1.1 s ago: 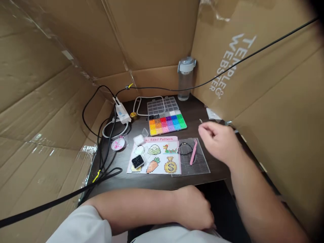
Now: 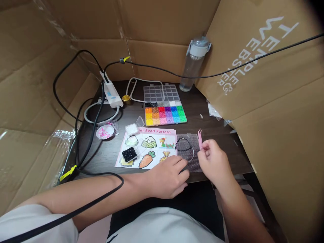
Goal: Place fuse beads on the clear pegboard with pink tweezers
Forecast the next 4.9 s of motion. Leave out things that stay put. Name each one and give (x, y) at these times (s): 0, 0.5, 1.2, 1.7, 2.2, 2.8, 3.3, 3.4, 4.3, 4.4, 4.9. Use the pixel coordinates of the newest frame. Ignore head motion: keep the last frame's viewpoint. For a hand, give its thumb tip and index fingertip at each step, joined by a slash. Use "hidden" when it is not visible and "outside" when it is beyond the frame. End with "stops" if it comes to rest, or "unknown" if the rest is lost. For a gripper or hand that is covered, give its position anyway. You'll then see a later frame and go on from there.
pink tweezers: (201, 144) (195, 164) (187, 162) (217, 112) (191, 120) (188, 125) (198, 118) (199, 119) (196, 119) (195, 120) (192, 120)
left hand: (186, 184)/(185, 175) (192, 182)/(196, 157) (184, 172)/(190, 149) (191, 187)/(197, 178) (190, 191)/(197, 177) (190, 192)/(197, 180) (189, 191)/(197, 181) (189, 191)/(197, 182) (175, 187)/(167, 163) (171, 195)/(164, 164) (178, 195)/(167, 165)
right hand: (201, 150)/(201, 148) (204, 166)/(209, 169) (188, 179)/(179, 160) (222, 110)/(219, 111) (190, 117)/(188, 121) (186, 123)/(185, 124) (200, 107)/(192, 114) (202, 110)/(192, 115) (198, 109)/(193, 115) (196, 110)/(191, 117) (193, 111)/(190, 118)

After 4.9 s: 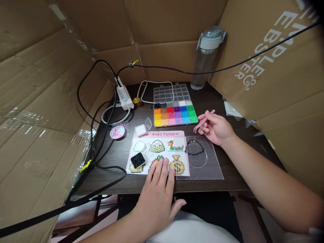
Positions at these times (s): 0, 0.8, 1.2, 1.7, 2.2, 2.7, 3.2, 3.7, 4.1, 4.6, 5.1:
pink tweezers: (204, 120) (208, 115) (216, 115) (212, 129) (207, 129) (207, 130) (212, 130) stops
left hand: (186, 203)/(175, 168) (204, 212)/(202, 176) (206, 211)/(207, 177) (210, 197)/(220, 178) (212, 190)/(219, 180) (213, 191)/(220, 181) (213, 193)/(219, 180) stops
right hand: (204, 110)/(201, 118) (212, 106)/(204, 112) (213, 110)/(210, 113) (205, 127)/(200, 129) (202, 129)/(198, 131) (202, 130)/(197, 132) (208, 130)/(204, 134) stops

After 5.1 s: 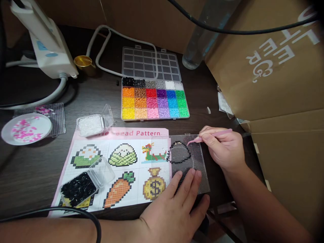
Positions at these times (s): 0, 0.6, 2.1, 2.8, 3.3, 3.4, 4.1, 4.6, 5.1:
pink tweezers: (209, 136) (199, 136) (197, 135) stops
right hand: (201, 135)/(196, 140) (190, 135)/(183, 140) (188, 135)/(182, 141) (187, 135)/(182, 140) (187, 135)/(181, 140) (188, 134)/(182, 139) (188, 138)/(183, 139) (188, 135)/(182, 138) (188, 135)/(182, 139)

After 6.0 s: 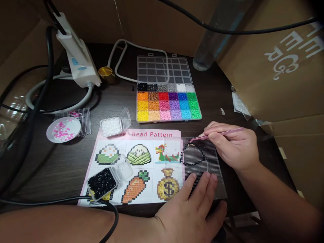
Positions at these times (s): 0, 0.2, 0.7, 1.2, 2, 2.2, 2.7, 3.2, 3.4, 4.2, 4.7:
pink tweezers: (215, 135) (216, 135) (214, 136) (215, 134) (230, 121) (247, 118) (221, 129) (214, 126) (213, 126) (207, 131) (208, 131)
right hand: (207, 134)/(201, 137) (208, 135)/(202, 139) (204, 134)/(198, 139) (206, 133)/(199, 138) (227, 117)/(221, 118) (243, 108)/(235, 108) (214, 131)/(210, 128) (205, 127)/(202, 133) (202, 129)/(201, 132) (197, 133)/(197, 134) (197, 133)/(197, 135)

